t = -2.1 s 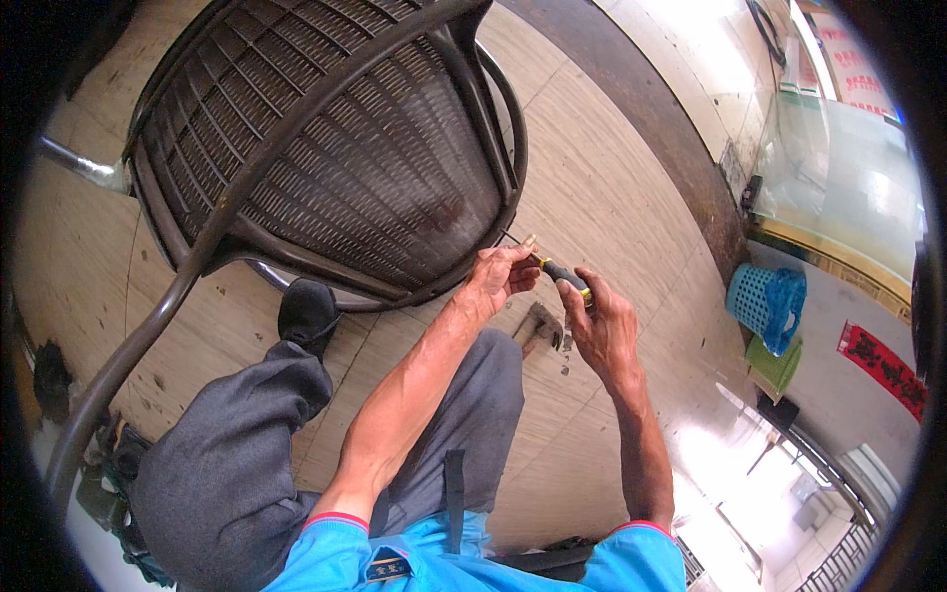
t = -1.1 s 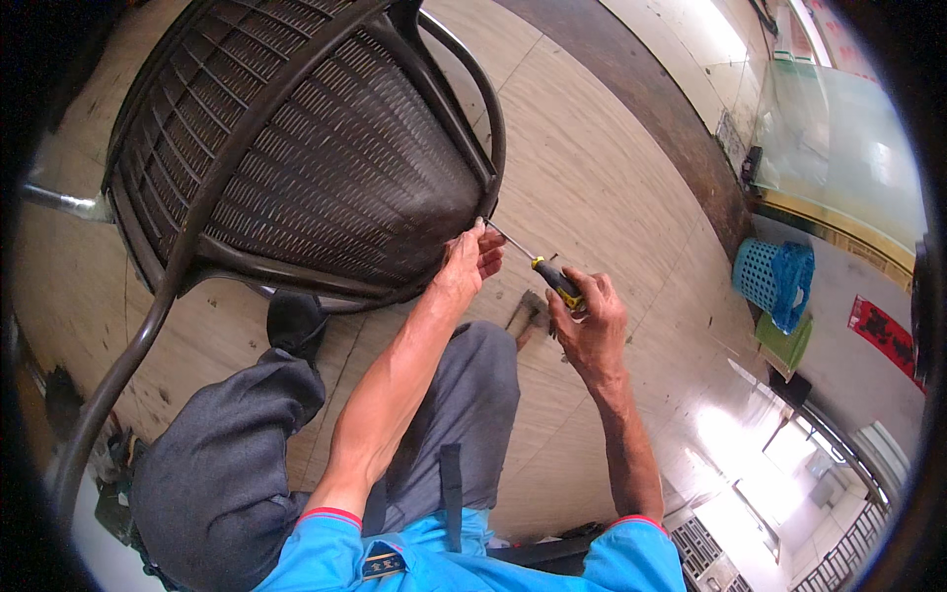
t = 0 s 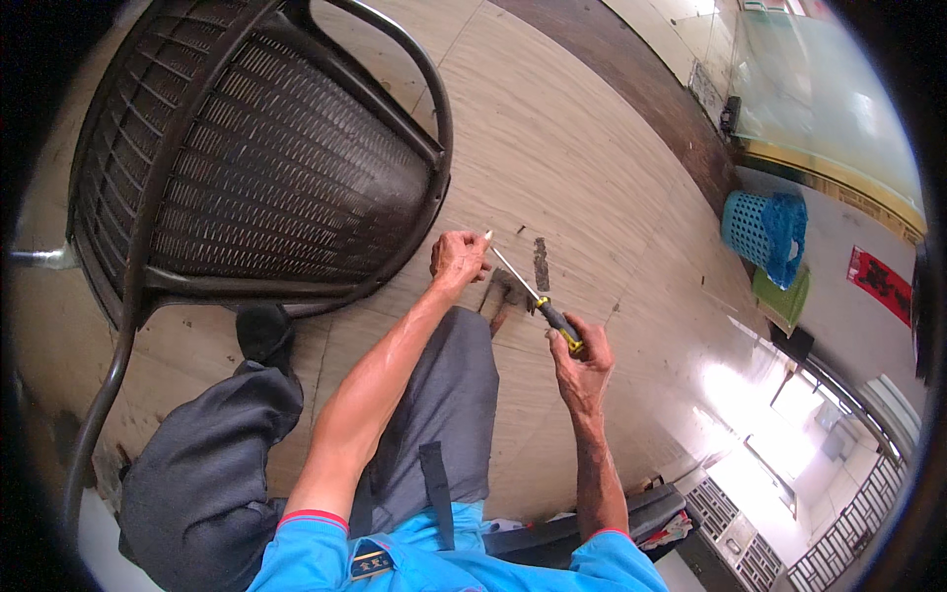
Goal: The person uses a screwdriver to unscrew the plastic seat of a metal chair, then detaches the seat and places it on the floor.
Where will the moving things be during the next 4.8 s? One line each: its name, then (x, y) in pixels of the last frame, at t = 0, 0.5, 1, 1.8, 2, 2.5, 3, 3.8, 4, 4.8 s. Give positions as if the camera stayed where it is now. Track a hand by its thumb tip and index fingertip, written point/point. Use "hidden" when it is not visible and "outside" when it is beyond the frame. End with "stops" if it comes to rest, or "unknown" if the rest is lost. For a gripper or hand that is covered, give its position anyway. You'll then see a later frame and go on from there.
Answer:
black and yellow screwdriver: (542, 303) (526, 317) (482, 299) (477, 279) (472, 262) (481, 254) (435, 254) (489, 286) (474, 293) (482, 266)
metal chair frame: (175, 133) (175, 133) (176, 124) (188, 97) (180, 101) (86, 167) (58, 184) (52, 184) (53, 194) (59, 184)
dark brown woven plastic seat: (252, 160) (252, 160) (241, 152) (256, 140) (258, 140) (231, 160) (204, 148) (195, 150) stops
left hand: (490, 234)/(485, 244) (420, 265)/(420, 273) (342, 279)/(340, 307) (347, 270)/(326, 294) (355, 273)/(337, 296) (334, 246)/(337, 277) (300, 226)/(320, 258) (310, 219)/(314, 222) (251, 244)/(280, 231) (222, 268)/(250, 250)
right hand: (556, 334)/(568, 316) (538, 339)/(545, 330) (502, 311)/(511, 305) (487, 275)/(499, 288) (479, 249)/(497, 262) (498, 269)/(496, 289) (457, 276)/(485, 282) (509, 297)/(497, 319) (499, 301)/(486, 326) (500, 285)/(474, 298)

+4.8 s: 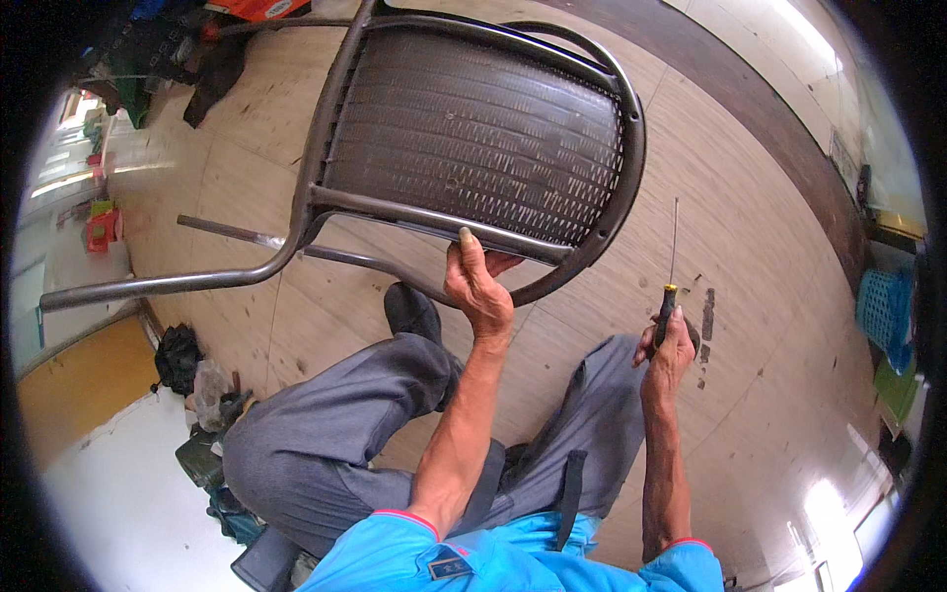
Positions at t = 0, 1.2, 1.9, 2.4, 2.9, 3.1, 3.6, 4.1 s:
black and yellow screwdriver: (670, 290) (628, 209) stops
left hand: (462, 234)/(483, 230) (407, 221)/(430, 217) (400, 226)/(422, 215) (400, 223)/(425, 214) (393, 219)/(415, 211) (393, 220)/(417, 211) (390, 226)/(408, 212) (378, 227)/(396, 211)
right hand: (679, 313)/(654, 323) (507, 243)/(494, 229) (486, 249)/(487, 229) (483, 244)/(482, 230) (477, 241)/(469, 232) (472, 244)/(465, 234) (619, 225)/(614, 226) (620, 175)/(577, 174)

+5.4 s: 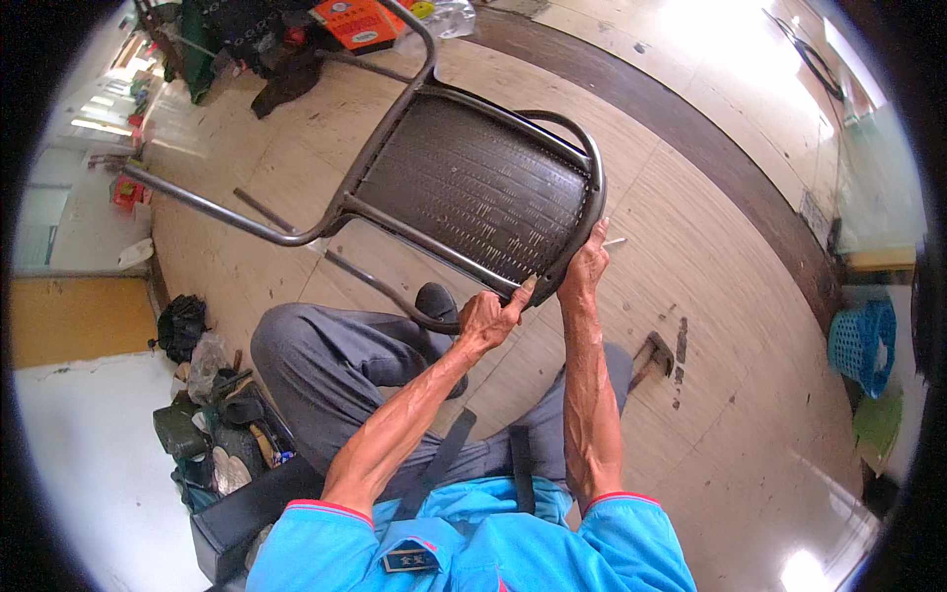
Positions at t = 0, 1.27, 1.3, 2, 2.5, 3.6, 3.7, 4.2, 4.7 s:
metal chair frame: (382, 136) (362, 163) (358, 162) (335, 168) (360, 169) (368, 164) (366, 158) (363, 135) (406, 113)
dark brown woven plastic seat: (466, 189) (479, 226) (478, 222) (475, 229) (479, 225) (470, 202) (468, 182) (432, 139) (442, 117)
left hand: (531, 287)/(507, 324) (543, 299)/(546, 342) (538, 297)/(543, 341) (503, 305)/(518, 348) (546, 309)/(548, 348) (192, 273)/(209, 267) (190, 253)/(206, 268) (207, 202)/(227, 235) (315, 133)/(317, 164)
right hand: (606, 221)/(565, 227) (615, 252)/(609, 276) (613, 252)/(608, 277) (613, 262)/(609, 283) (618, 267)/(612, 291) (584, 238)/(581, 260) (582, 223)/(580, 244) (566, 144)/(580, 147) (587, 296)/(581, 298)

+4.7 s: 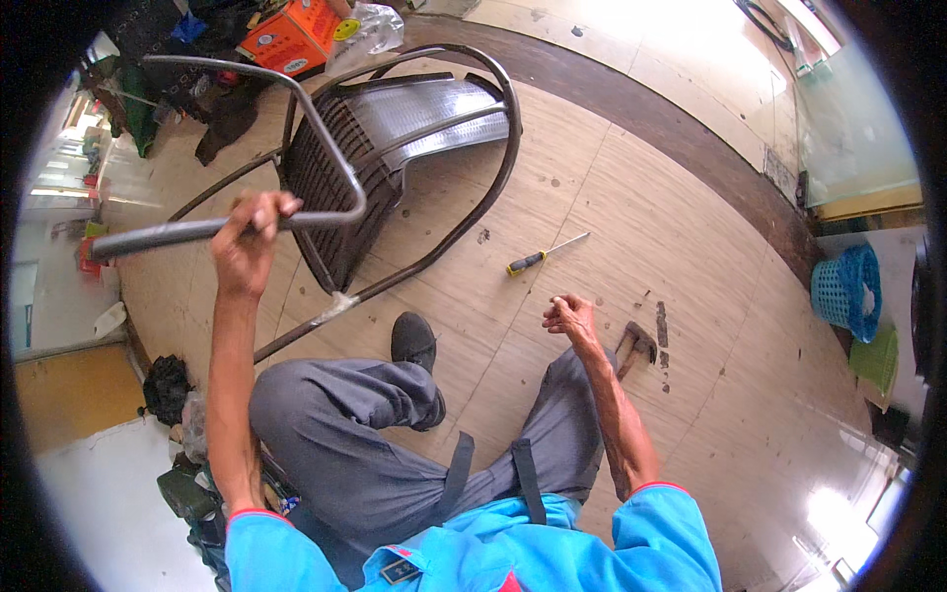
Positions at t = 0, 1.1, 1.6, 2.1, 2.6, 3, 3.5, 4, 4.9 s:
metal chair frame: (334, 154) (347, 136) (377, 89) (404, 70) (447, 91) (448, 92) (435, 98) (421, 89) (387, 156)
dark brown woven plastic seat: (373, 151) (378, 158) (387, 151) (402, 147) (458, 159) (462, 164) (455, 173) (448, 165) (450, 196)
left hand: (246, 195)/(254, 226) (318, 403)/(308, 408) (357, 340)/(341, 363) (450, 317)/(434, 340) (597, 349)/(575, 349) (283, 209)/(265, 201) (203, 78)/(216, 80) (213, 67)/(220, 62) (192, 287)/(194, 274)
right hand: (557, 297)/(552, 300) (609, 403)/(605, 407) (599, 400)/(600, 403) (624, 385)/(625, 386) (621, 340)/(607, 347) (633, 333)/(623, 337) (651, 320)/(641, 309) (670, 264)/(652, 268) (699, 164)/(692, 167)

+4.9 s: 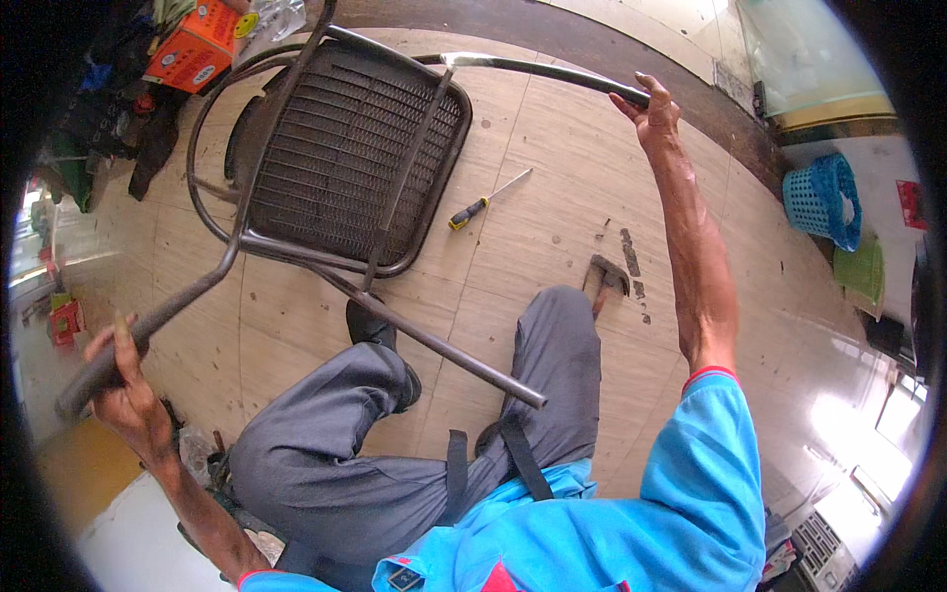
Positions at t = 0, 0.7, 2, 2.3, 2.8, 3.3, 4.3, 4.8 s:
black and yellow screwdriver: (484, 203) (486, 203) (472, 241) (477, 241) (475, 243) (468, 233) (451, 228) (448, 220)
metal chair frame: (272, 130) (286, 120) (268, 154) (269, 156) (269, 156) (270, 158) (263, 160) (263, 160)
left hand: (118, 332)/(120, 318) (211, 289)/(226, 313) (224, 273)/(242, 295) (224, 274)/(242, 296) (223, 273)/(242, 296) (224, 274)/(242, 295) (448, 223)/(458, 242) (454, 228)/(471, 228)
right hand: (643, 77)/(635, 81) (477, 206)/(496, 218) (489, 254)/(482, 240) (493, 251)/(489, 241) (491, 254)/(487, 244) (482, 244)/(481, 239) (455, 241)/(470, 234) (466, 255)/(467, 251)

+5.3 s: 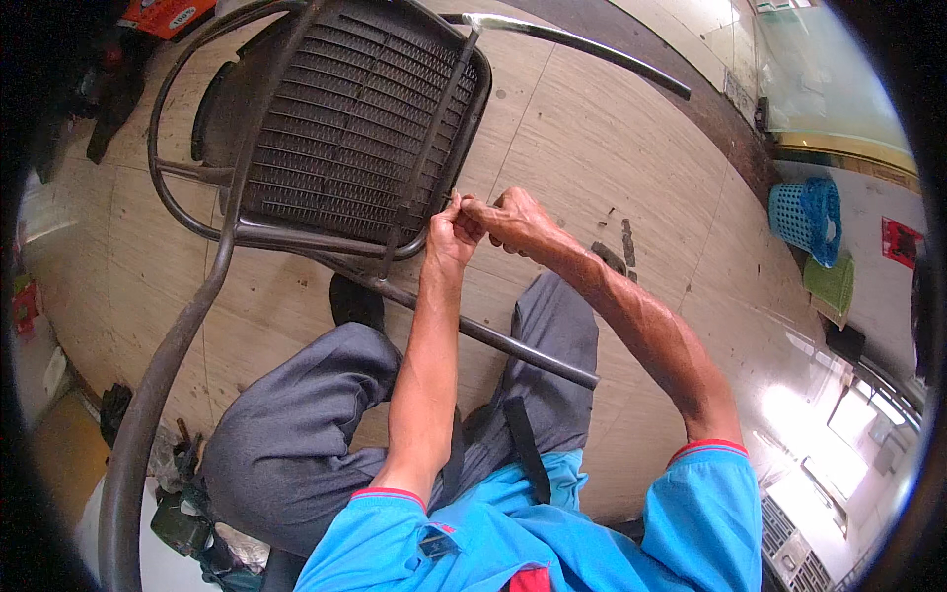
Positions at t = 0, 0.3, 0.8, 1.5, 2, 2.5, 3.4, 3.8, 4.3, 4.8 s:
right hand: (470, 206)/(494, 229) (487, 230)/(499, 228) (463, 213)/(495, 236) (471, 210)/(510, 238) (513, 224)/(509, 205) (491, 211)/(506, 233) (502, 222)/(510, 219) (512, 228)/(499, 206) (489, 224)/(495, 211) (486, 213)/(512, 224)

